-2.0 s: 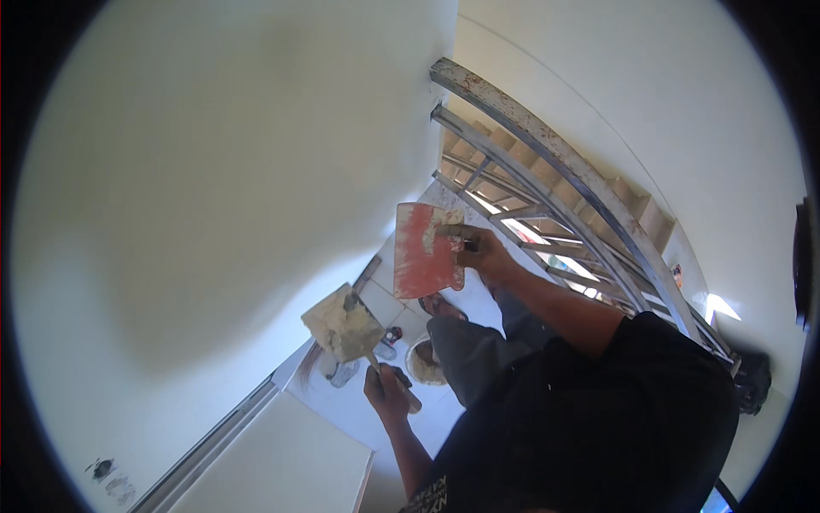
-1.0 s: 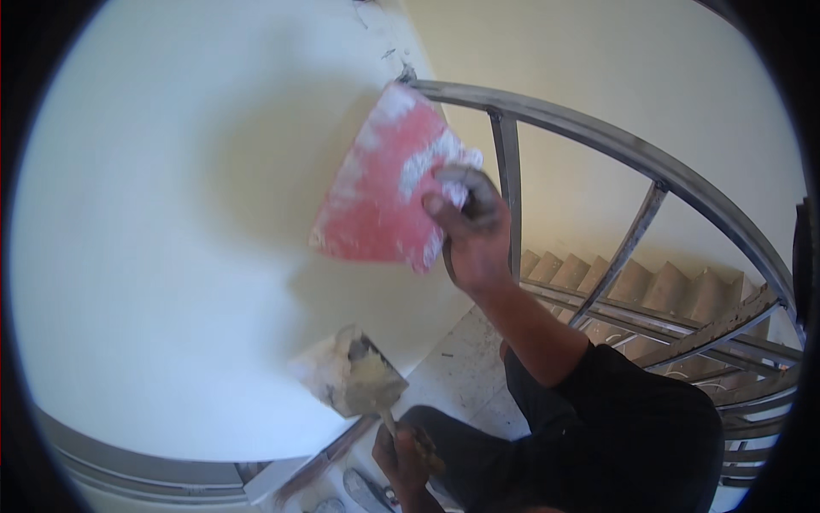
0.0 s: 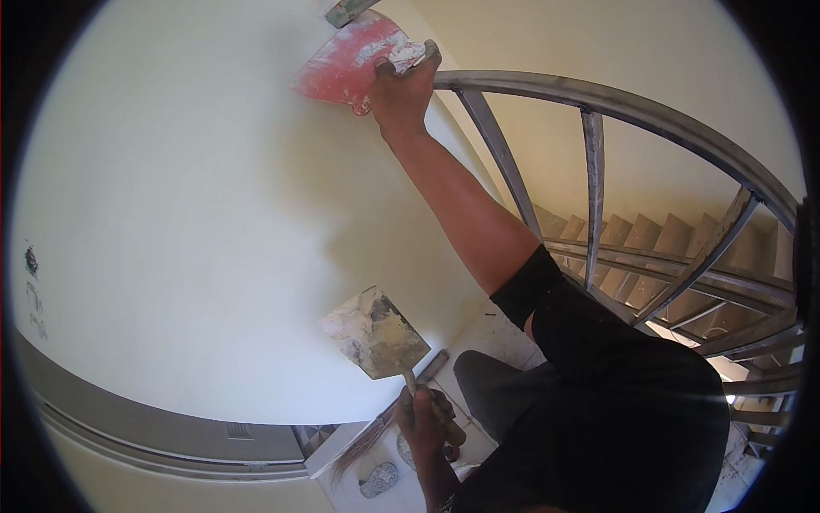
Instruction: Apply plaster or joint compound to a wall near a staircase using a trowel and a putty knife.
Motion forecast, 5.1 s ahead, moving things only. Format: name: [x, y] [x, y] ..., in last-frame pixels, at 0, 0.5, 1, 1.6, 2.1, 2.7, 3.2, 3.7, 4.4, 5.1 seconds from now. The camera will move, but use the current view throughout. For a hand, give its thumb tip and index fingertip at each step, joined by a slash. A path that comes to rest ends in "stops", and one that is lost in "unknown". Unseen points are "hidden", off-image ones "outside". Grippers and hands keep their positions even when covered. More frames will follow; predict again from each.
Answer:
red plastic putty scraper: [352, 64] [349, 66] [334, 68] [346, 91] [445, 284] [458, 253] [439, 290] [384, 125] [355, 78] [354, 84]
metal trowel with wooden handle: [375, 333] [376, 331] [380, 329] [381, 324] [379, 319] [404, 319] [389, 317] [379, 328] stops
left hand: [418, 390]/[428, 397] [417, 389]/[427, 397] [418, 388]/[427, 396] [419, 384]/[432, 389] [407, 376]/[418, 386] [419, 378]/[423, 385] [416, 375]/[424, 384] [411, 380]/[420, 389] stops
right hand: [381, 64]/[424, 48] [376, 63]/[418, 45] [357, 72]/[394, 55] [373, 85]/[414, 58] [457, 245]/[423, 188] [445, 219]/[425, 197] [455, 258]/[434, 216] [420, 122]/[450, 99] [387, 79]/[413, 67] [385, 79]/[421, 66]

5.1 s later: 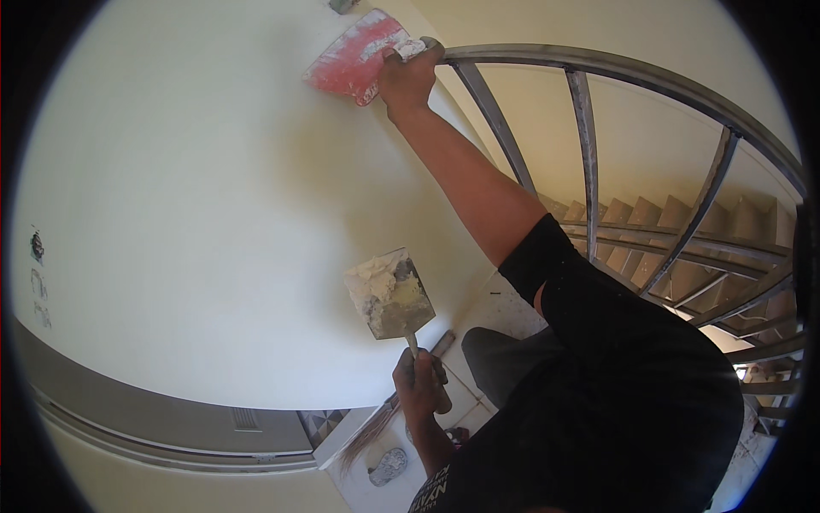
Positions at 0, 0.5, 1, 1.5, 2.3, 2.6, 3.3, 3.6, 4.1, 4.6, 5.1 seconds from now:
red plastic putty scraper: [359, 59] [353, 47] [352, 45] [383, 89] [392, 117] [384, 36] [350, 44] [415, 160] [511, 174] [500, 218] [433, 93]
metal trowel with wooden handle: [389, 294] [387, 300] [387, 296] [387, 298] [401, 297] [404, 295] [399, 299] [408, 298] [465, 264] [455, 275] [414, 260]
left hand: [422, 351]/[431, 360] [420, 352]/[429, 362] [417, 354]/[425, 365] [423, 351]/[432, 362] [435, 343]/[445, 350] [436, 345]/[444, 352] [432, 345]/[441, 353] [425, 351]/[435, 361] [458, 331]/[462, 346] [454, 337]/[464, 349] [437, 321]/[450, 332]
right hand: [388, 54]/[422, 43] [384, 41]/[416, 34] [392, 30]/[403, 27] [411, 72]/[436, 47] [441, 112]/[435, 101] [394, 33]/[402, 31] [368, 57]/[374, 50] [444, 176]/[444, 165] [516, 192]/[514, 169] [518, 221]/[514, 204] [457, 85]/[461, 64]

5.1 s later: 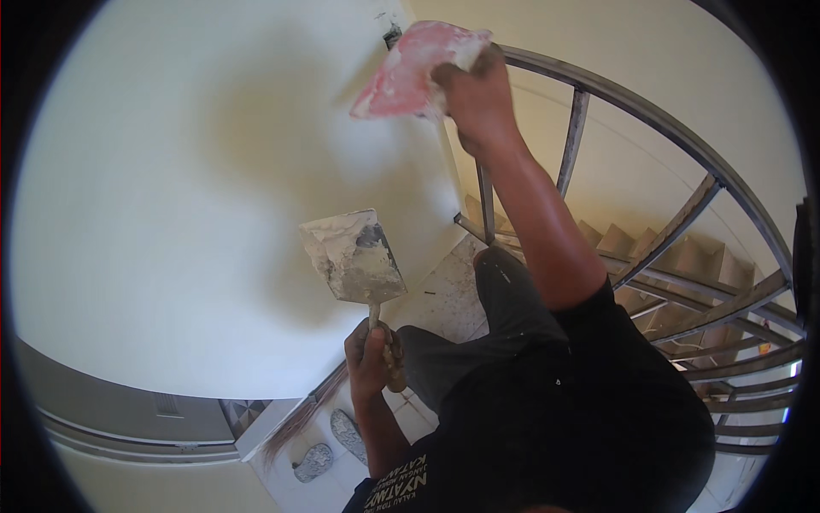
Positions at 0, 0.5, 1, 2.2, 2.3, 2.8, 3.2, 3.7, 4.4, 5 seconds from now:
red plastic putty scraper: [413, 74] [356, 41] [423, 207] [435, 134] [423, 58] [367, 63] [343, 74] [346, 67] [351, 55] [382, 86]
metal trowel with wooden handle: [354, 256] [341, 281] [323, 261] [360, 256] [370, 246] [375, 246] [369, 254] [374, 248] [389, 248] [378, 251]
left hand: [376, 328]/[388, 340] [370, 347]/[382, 356] [365, 320]/[375, 329] [380, 302]/[372, 309] [386, 294]/[379, 302] [397, 294]/[392, 299] [395, 300]/[390, 307] [406, 298]/[404, 304] [419, 300]/[414, 308] [410, 303]/[407, 313]
right hand: [441, 71]/[452, 51] [392, 28]/[400, 24] [456, 203]/[440, 166] [468, 124]/[457, 109] [455, 21]/[452, 30] outside/[391, 1] outside/[345, 2] outside outside outside

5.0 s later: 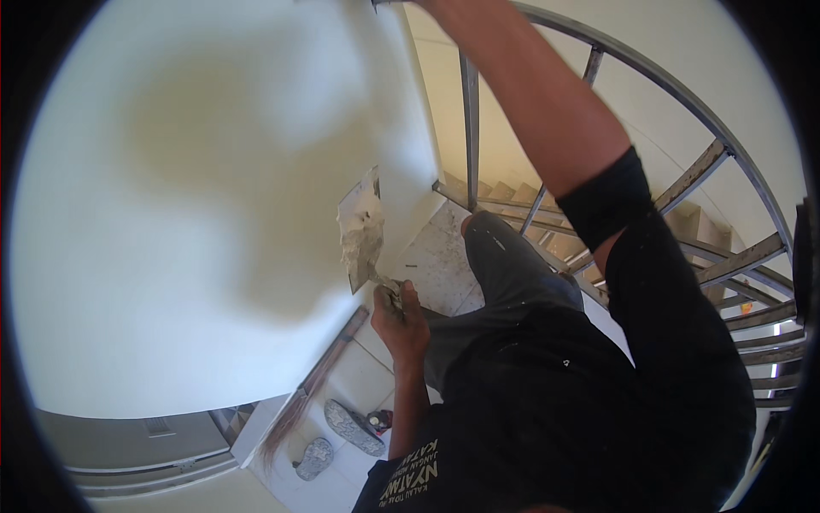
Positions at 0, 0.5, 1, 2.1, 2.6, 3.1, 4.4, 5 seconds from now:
red plastic putty scraper: [363, 48] [402, 82] [380, 50] [354, 32] [354, 21] [359, 12] [383, 42] [353, 27]
metal trowel with wooden handle: [363, 230] [309, 288] [309, 295] [311, 255] [311, 294] [325, 275] [332, 270] [335, 277]
left hand: [404, 284]/[401, 295] [367, 327]/[373, 337] [368, 335]/[375, 346] [369, 307]/[375, 319] [368, 338]/[374, 346] [381, 324]/[387, 334] stops
right hand: outside [418, 84]/[409, 74] [392, 88]/[395, 58] [357, 77]/[349, 31] [349, 56]/[346, 14] [344, 44]/[353, 3] [388, 34]/[392, 34] [366, 10]/[373, 8]

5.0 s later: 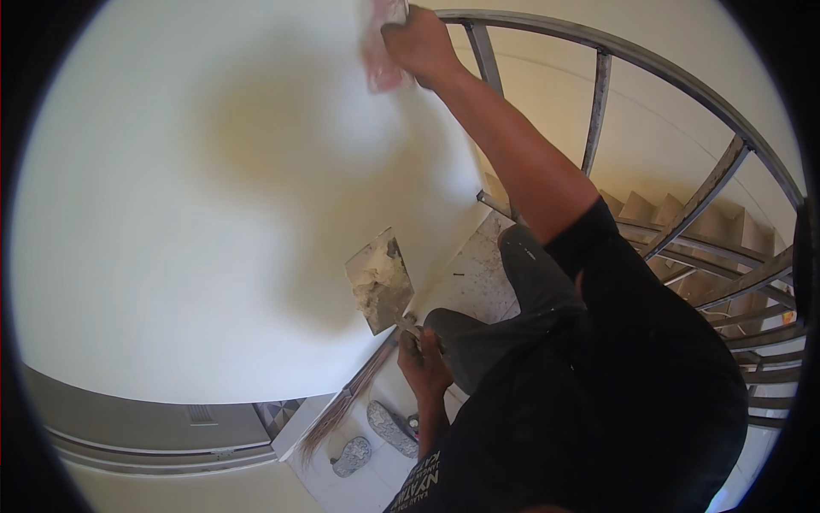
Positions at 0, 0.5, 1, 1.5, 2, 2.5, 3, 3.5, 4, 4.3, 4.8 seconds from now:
red plastic putty scraper: [382, 49] [451, 147] [461, 202] [487, 164] [492, 254] [483, 263] [444, 162] [426, 197] [421, 84] [431, 44] [412, 42]
metal trowel with wooden handle: [379, 281] [412, 251] [437, 257] [369, 259] [380, 251] [381, 265] [334, 336] [335, 335] [328, 345] [326, 354] [330, 362]
left hand: [426, 328]/[430, 336] [411, 319]/[421, 335] [434, 321]/[439, 337] [401, 320]/[404, 327] [393, 299]/[387, 301] [387, 305]/[381, 297] [388, 359]/[390, 365] [406, 351]/[404, 352] [401, 362]/[397, 360] [401, 366]/[396, 366] [402, 374]/[398, 372]
right hand: [390, 32]/[398, 28] [486, 156]/[472, 144] [500, 213]/[479, 197] [510, 176]/[501, 164] [517, 226]/[494, 214] [510, 241]/[486, 226] [461, 171]/[453, 158] [461, 187]/[443, 181] [433, 116]/[427, 86] [433, 75]/[429, 51] [421, 58]/[419, 35]

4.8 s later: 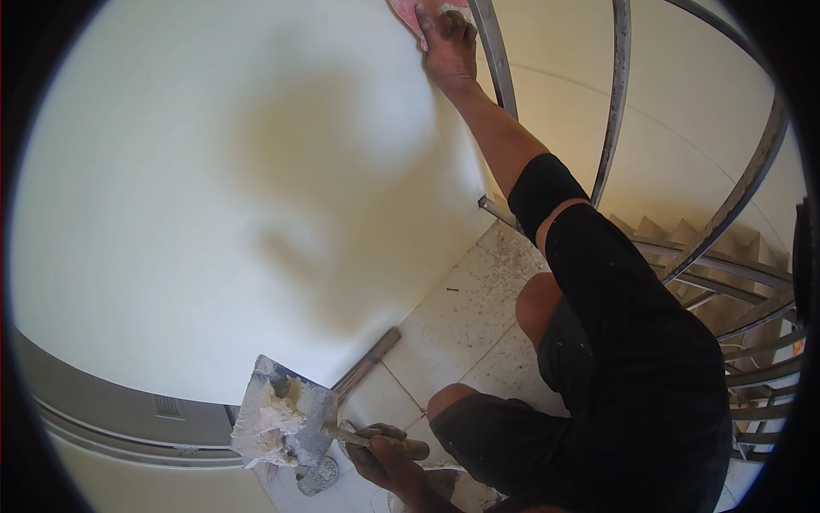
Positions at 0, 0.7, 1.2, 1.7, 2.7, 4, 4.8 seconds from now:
red plastic putty scraper: [420, 13] [426, 15] [431, 16] [403, 7] [406, 7] [460, 247] [464, 165]
metal trowel with wooden handle: [284, 414] [295, 407] [297, 372] [307, 367] [309, 369] [402, 288] [414, 313]
left hand: [375, 440]/[372, 431] [374, 432]/[377, 425] [377, 411]/[380, 400] [381, 408]/[387, 401] [386, 411]/[392, 404] [402, 364]/[415, 382] [409, 385]/[415, 402]
right hand: [430, 32]/[429, 5] [430, 30]/outside [443, 50]/[429, 16] [432, 23]/outside [423, 32]/[408, 6] [490, 250]/[461, 229] [517, 156]/[475, 145]

